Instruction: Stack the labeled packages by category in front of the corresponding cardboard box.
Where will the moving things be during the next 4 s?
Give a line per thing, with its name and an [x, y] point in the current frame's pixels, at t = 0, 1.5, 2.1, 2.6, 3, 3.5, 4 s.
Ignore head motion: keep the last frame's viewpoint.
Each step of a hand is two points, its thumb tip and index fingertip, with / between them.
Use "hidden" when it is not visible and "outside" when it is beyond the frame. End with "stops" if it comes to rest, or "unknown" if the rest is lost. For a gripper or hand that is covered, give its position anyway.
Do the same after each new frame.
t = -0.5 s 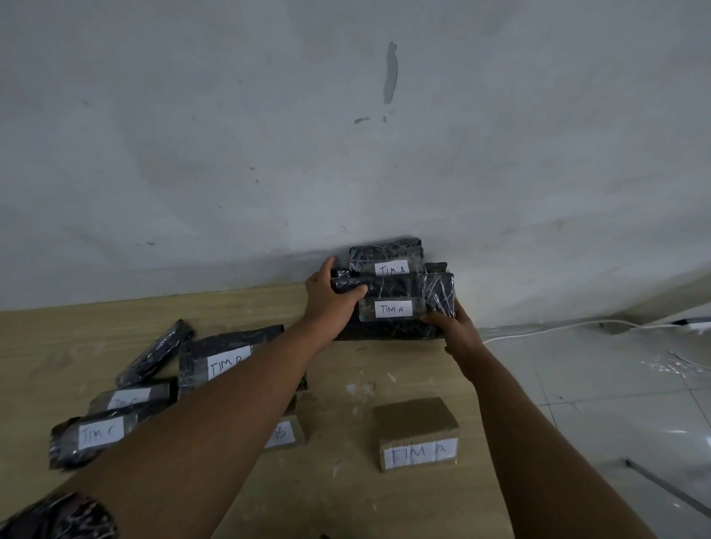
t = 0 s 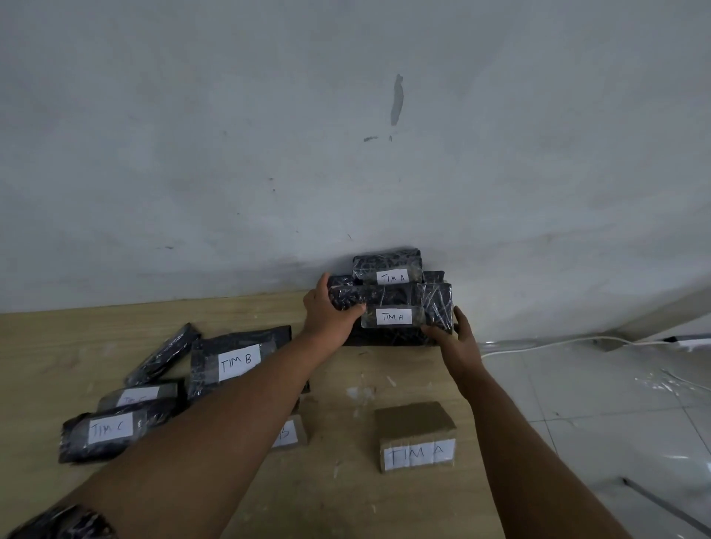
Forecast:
stack of black packages labeled TIM B: [240, 359] [240, 359] [246, 370] [264, 316] [265, 291] [257, 292] [258, 292]
left hand: [363, 305]/[326, 274] [122, 432]/[127, 407] [180, 356]/[194, 371] [222, 298]/[237, 320] [217, 267]/[233, 295] [159, 279]/[180, 301] [61, 390]/[56, 386]
right hand: [428, 331]/[450, 307] [217, 411]/[253, 394] [242, 365]/[299, 356] [262, 308]/[281, 319] [261, 280]/[289, 285] [254, 288]/[292, 272] [149, 387]/[157, 355]

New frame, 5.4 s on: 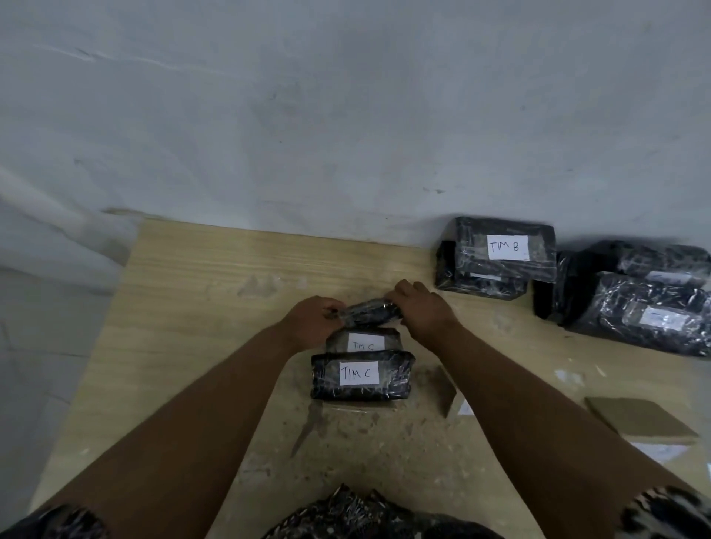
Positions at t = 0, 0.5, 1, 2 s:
slim black package labeled TIM C: [368, 313] [372, 313] [372, 314] [368, 245]
pair of black packages labeled TIM C: [361, 367] [361, 367] [362, 361] [364, 286]
left hand: [344, 320]/[345, 309] [337, 301]/[327, 307] [327, 394]/[323, 318] [339, 311]/[332, 257]
right hand: [410, 316]/[388, 294] [397, 300]/[410, 288] [390, 394]/[399, 318] [374, 311]/[388, 252]

